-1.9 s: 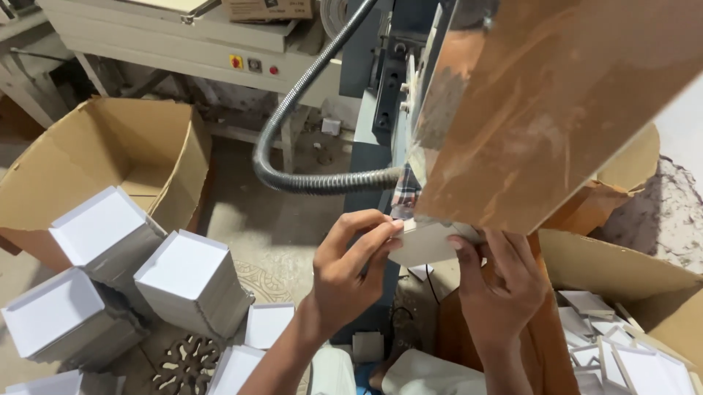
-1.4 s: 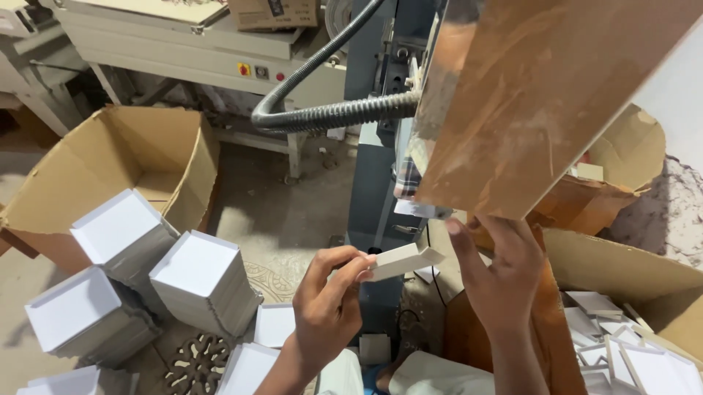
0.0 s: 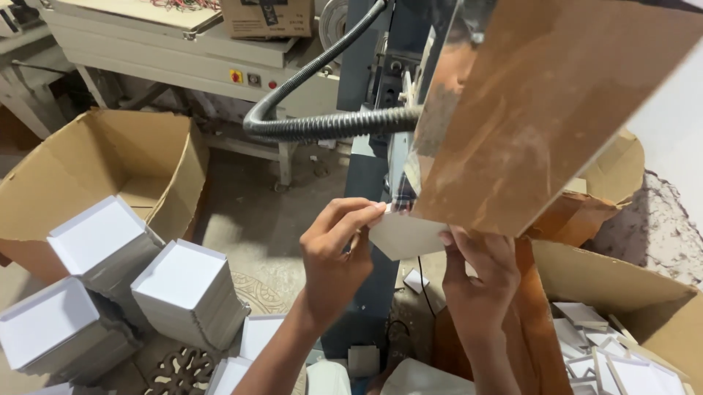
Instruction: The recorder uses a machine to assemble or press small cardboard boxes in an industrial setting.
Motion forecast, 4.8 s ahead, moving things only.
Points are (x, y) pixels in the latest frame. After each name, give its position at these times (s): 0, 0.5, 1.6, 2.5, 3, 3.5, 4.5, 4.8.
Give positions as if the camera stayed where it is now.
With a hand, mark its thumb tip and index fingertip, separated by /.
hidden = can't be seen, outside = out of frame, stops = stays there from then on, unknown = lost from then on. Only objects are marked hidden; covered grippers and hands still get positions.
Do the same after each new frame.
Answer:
shallow white cardboard box tray: (409, 234) (416, 224) (415, 308) outside (604, 391) hidden hidden hidden
shallow white cardboard box tray: (231, 379) (231, 379) (231, 379) (231, 379) (231, 379) outside (397, 234) (410, 227)
left hand: (370, 214)/(382, 203) (403, 237)/(423, 222) (375, 370)/(350, 238) outside/(360, 375) outside/(307, 353) outside (362, 219)/(378, 202) (386, 239)/(402, 229)
right hand: (449, 236)/(454, 219) (446, 240)/(452, 213) (437, 348)/(437, 345) outside outside outside (438, 240)/(436, 223) (444, 252)/(443, 223)

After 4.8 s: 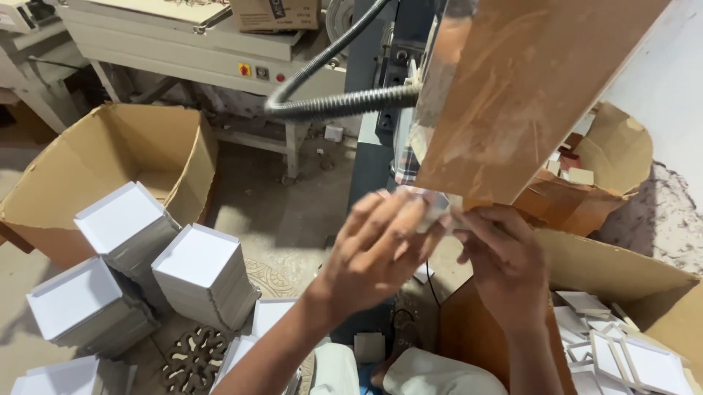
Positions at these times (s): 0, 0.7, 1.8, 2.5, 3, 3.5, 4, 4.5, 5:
shallow white cardboard box tray: (433, 208) (423, 215) (426, 214) (458, 288) outside hidden hidden hidden hidden
shallow white cardboard box tray: (242, 363) (242, 363) (242, 363) (242, 363) (242, 363) (252, 390) (430, 224) (416, 212) (424, 220)
left hand: (410, 219)/(429, 208) (379, 210)/(397, 191) (387, 203)/(402, 190) (401, 305)/(380, 192) outside/(364, 320) outside (386, 221)/(389, 198) (378, 198)/(395, 177) (378, 202)/(392, 182)
right hand: (465, 234)/(466, 206) (457, 224)/(463, 197) (466, 222)/(485, 194) (472, 303)/(467, 292) outside/(550, 353) outside (445, 242)/(473, 204) (449, 222)/(454, 198) (456, 225)/(461, 203)

